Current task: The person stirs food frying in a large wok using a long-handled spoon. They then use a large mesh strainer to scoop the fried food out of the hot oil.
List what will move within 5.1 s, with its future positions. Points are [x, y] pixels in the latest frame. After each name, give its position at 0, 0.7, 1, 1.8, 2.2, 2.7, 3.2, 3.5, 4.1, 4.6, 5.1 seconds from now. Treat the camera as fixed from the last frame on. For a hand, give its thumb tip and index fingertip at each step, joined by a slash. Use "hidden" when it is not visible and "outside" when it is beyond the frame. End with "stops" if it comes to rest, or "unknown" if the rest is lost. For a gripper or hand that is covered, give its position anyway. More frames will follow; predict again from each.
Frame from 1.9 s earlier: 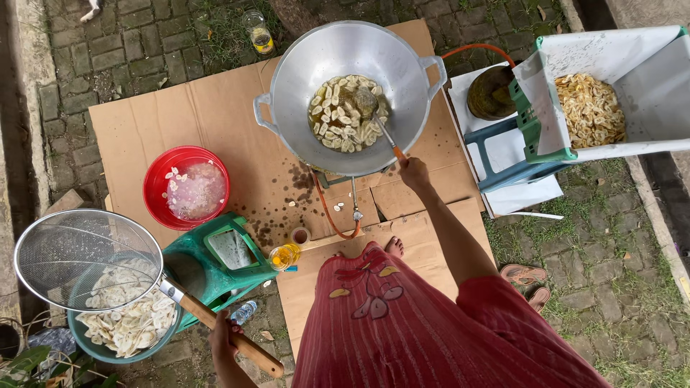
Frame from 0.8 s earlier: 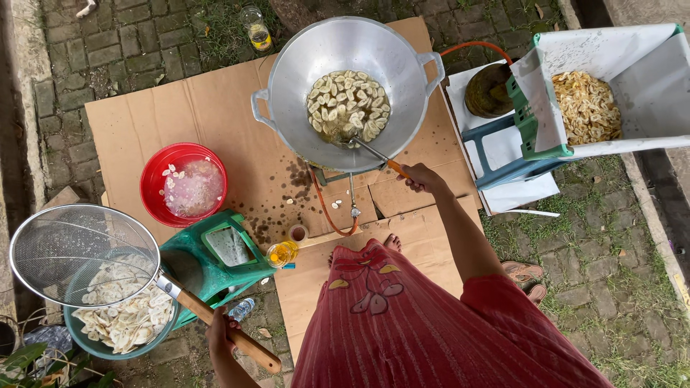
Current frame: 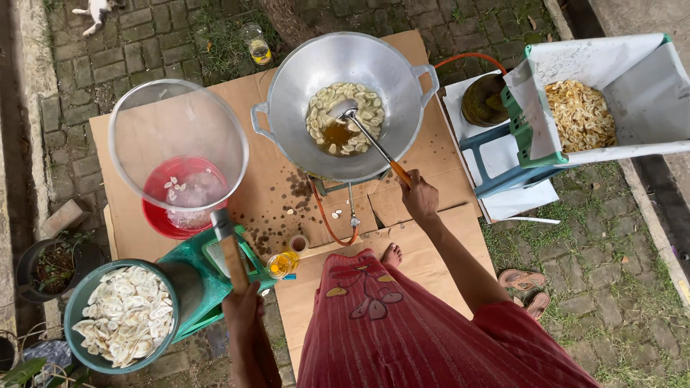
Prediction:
metal spatula with orange handle: [373, 141] [385, 144] [397, 141] [397, 144] [403, 154] [354, 136] [376, 141] [366, 147] [366, 157] [373, 157] [379, 135]
mesh strainer with wooden handle: [194, 179] [299, 122] [288, 115] [280, 123] [217, 185] [133, 267] [135, 275] stops
left hand: [258, 285]/[260, 297] [310, 237]/[308, 244] [300, 222]/[297, 230] [301, 234]/[300, 247] [268, 293]/[268, 305] [227, 328]/[229, 335] [230, 333]/[232, 340] [232, 331]/[234, 338] stops
right hand: [401, 182]/[410, 177] [414, 198]/[424, 192] [428, 198]/[439, 192] [425, 194]/[433, 189] [421, 192]/[425, 194] [375, 166]/[380, 178] [393, 171]/[397, 174] [389, 176]/[395, 179] [391, 185]/[398, 186] [396, 189]/[403, 190] [395, 164]/[401, 166]

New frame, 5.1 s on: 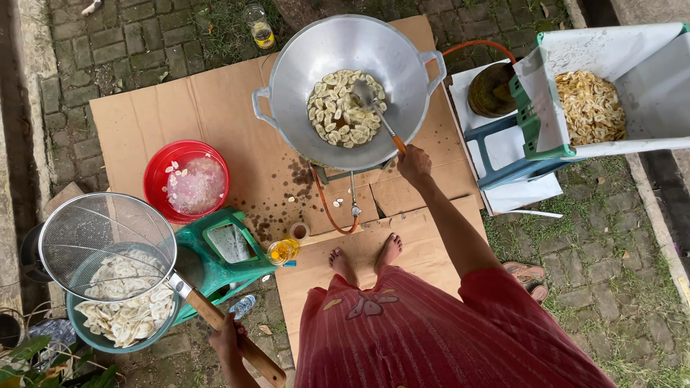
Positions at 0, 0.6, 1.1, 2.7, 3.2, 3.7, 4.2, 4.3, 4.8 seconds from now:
metal spatula with orange handle: [384, 122] [390, 123] [377, 149] [369, 141] [369, 143] [369, 143] [369, 143] [369, 143] [371, 113]
right hand: [399, 152]/[406, 154] [421, 162]/[429, 155] [404, 189]/[405, 178] [389, 186]/[390, 174] [391, 154]/[391, 136] [533, 321]/[531, 325] [372, 161]/[386, 139] [374, 183]/[398, 153] [391, 147]/[393, 149]

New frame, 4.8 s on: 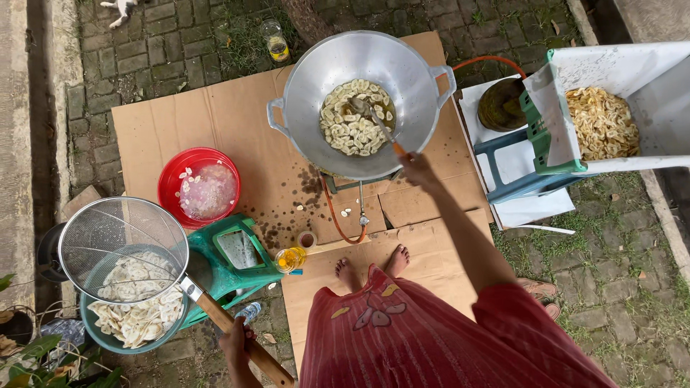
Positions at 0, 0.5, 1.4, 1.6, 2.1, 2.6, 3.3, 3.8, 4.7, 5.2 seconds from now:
metal spatula with orange handle: [382, 126] [389, 166] [376, 108] [393, 128] [384, 159] [369, 121] [390, 161] [368, 129] [387, 159] [369, 124]
right hand: [400, 159]/[402, 161] [417, 206]/[425, 198] [398, 130]/[401, 136] [424, 161]/[428, 160] [407, 203]/[413, 192] [388, 153]/[388, 160] [417, 202]/[423, 189] [387, 164]/[389, 166] [409, 201]/[414, 188] [386, 158]/[387, 162]

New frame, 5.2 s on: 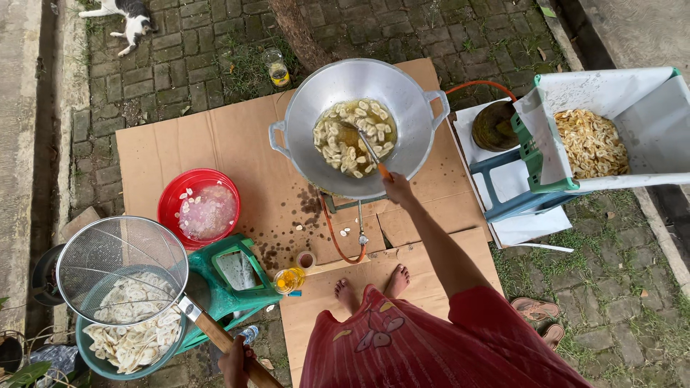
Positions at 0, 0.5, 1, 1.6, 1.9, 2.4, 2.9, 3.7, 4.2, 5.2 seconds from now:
metal spatula with orange handle: [368, 147] [395, 173] [373, 173] [385, 140] [400, 171] [375, 174] [377, 140] [389, 170] [380, 147] [376, 165]
right hand: [384, 179]/[385, 182] [429, 205]/[432, 197] [394, 206]/[398, 194] [414, 175]/[410, 177] [432, 208]/[435, 204] [392, 208]/[398, 197] [393, 170]/[391, 171] [412, 206]/[416, 194] [405, 181]/[404, 178] [396, 198]/[397, 196]

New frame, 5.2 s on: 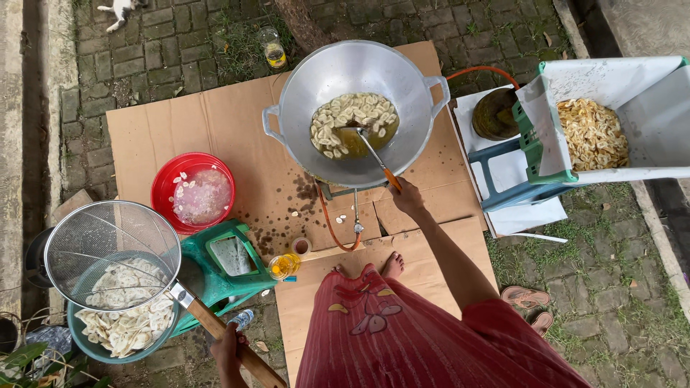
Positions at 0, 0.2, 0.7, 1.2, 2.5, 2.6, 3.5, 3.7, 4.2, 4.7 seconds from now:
metal spatula with orange handle: [372, 151] [369, 141] [408, 173] [372, 153] [363, 150] [363, 153] [362, 127] [365, 130] [353, 142] [373, 169]
right hand: [391, 185]/[393, 183] [389, 174]/[387, 176] [442, 197]/[443, 188] [393, 191]/[398, 183] [389, 189]/[392, 180] [388, 190]/[392, 181] [377, 157]/[379, 157] [377, 161]/[378, 161] [375, 172]/[376, 174] [397, 204]/[401, 190]

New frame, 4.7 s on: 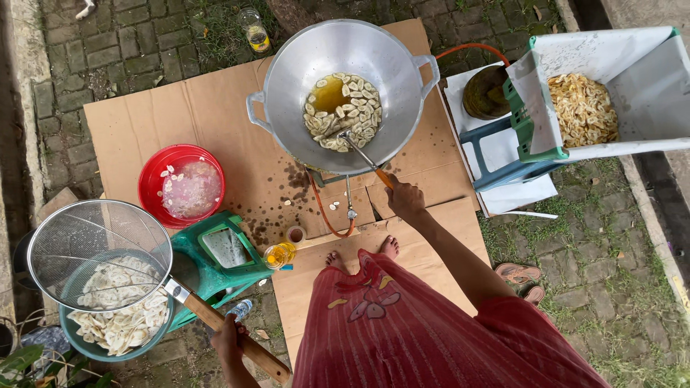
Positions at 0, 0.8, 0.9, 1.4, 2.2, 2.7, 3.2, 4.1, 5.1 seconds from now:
metal spatula with orange handle: [361, 154] [351, 150] [353, 154] [359, 152] [373, 127] [358, 114] [362, 143] [382, 160] [360, 130]
right hand: [387, 189]/[391, 175] [380, 188]/[383, 178] [380, 187]/[383, 180] [384, 183]/[385, 184] [386, 162]/[390, 154] [375, 151]/[378, 142] [388, 184]/[391, 169] [410, 200]/[415, 187] [386, 172]/[389, 162]

